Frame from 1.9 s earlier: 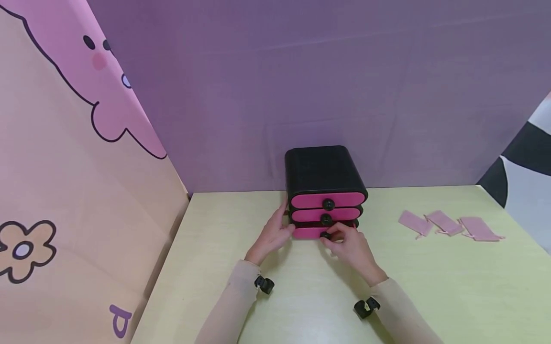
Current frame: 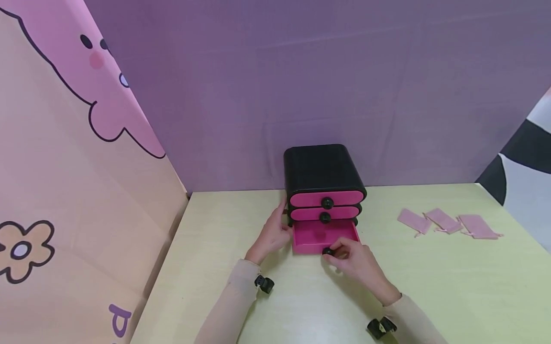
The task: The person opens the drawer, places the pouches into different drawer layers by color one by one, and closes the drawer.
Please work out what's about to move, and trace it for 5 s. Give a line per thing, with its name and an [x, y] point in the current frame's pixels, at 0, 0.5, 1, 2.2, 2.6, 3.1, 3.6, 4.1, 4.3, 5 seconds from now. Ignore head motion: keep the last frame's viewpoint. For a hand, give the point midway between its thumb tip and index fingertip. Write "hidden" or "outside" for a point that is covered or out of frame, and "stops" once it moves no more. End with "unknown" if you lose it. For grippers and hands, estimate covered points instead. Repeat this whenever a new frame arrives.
right hand: [336, 253] [336, 257] [337, 257] [383, 232] [394, 229] [406, 225] [423, 221] stops

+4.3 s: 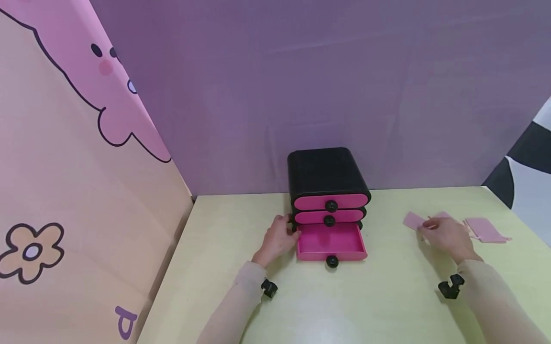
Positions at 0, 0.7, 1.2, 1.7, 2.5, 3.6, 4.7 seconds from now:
pink drawstring pouch: [416, 222] [415, 222] [416, 222] [417, 223] [412, 225] [384, 228] [352, 235]
right hand: [426, 226] [427, 228] [429, 228] [429, 230] [425, 231] [398, 233] [369, 240]

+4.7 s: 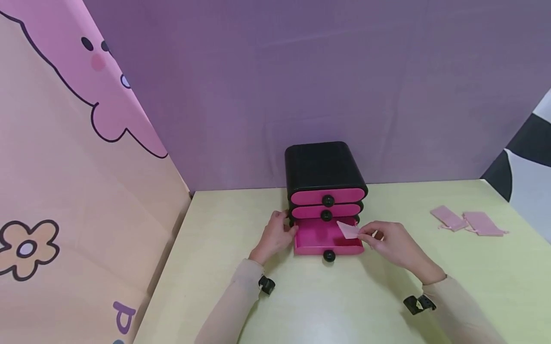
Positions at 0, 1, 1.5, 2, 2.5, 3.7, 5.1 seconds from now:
pink drawstring pouch: [349, 230] [328, 230] stops
right hand: [366, 235] [345, 232] [348, 230] [358, 223] [370, 220] [400, 218] [457, 218]

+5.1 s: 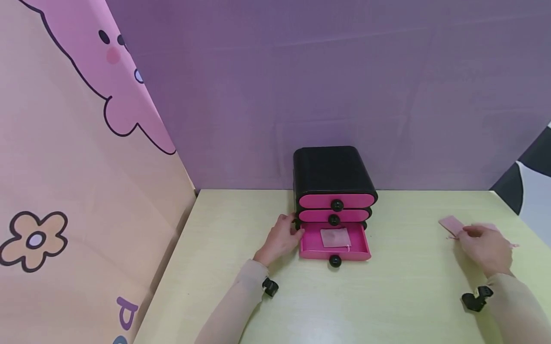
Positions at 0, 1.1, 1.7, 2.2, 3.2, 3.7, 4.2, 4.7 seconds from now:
pink drawstring pouch: [452, 226] [451, 232] [453, 234] [443, 234] [414, 237] [404, 238] [395, 240] [382, 240]
right hand: [466, 228] [465, 237] [466, 236] [454, 235] [424, 237] [416, 239] [407, 240] [394, 240]

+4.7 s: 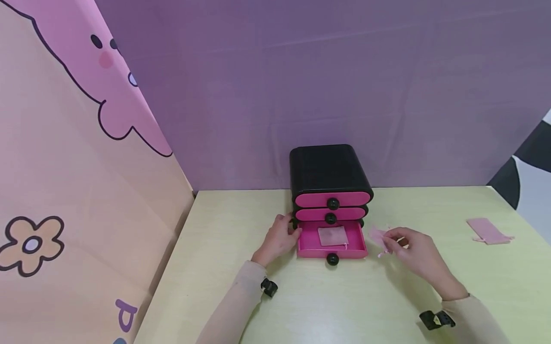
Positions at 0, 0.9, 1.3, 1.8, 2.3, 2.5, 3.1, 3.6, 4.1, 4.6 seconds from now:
pink drawstring pouch: [379, 238] [344, 234] [338, 235] [332, 238] stops
right hand: [390, 237] [358, 234] [351, 233] [349, 234] [355, 231] [364, 229] [401, 226] [427, 226] [446, 227] [475, 231]

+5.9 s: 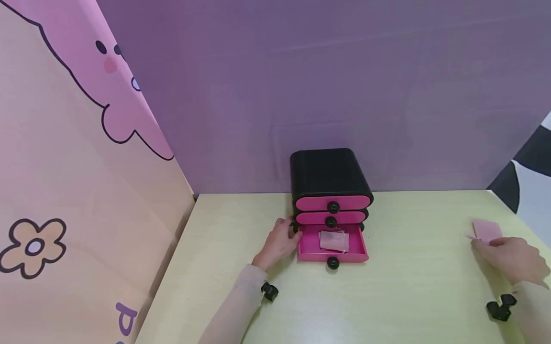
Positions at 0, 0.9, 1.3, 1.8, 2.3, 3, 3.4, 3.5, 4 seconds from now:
pink drawstring pouch: [487, 231] [480, 233] [474, 230] [459, 225] [448, 225] [429, 227] [421, 229] [418, 229] [406, 232]
right hand: [489, 242] [486, 245] [483, 241] [472, 235] [460, 235] [443, 239] [435, 241] [433, 241] [423, 244]

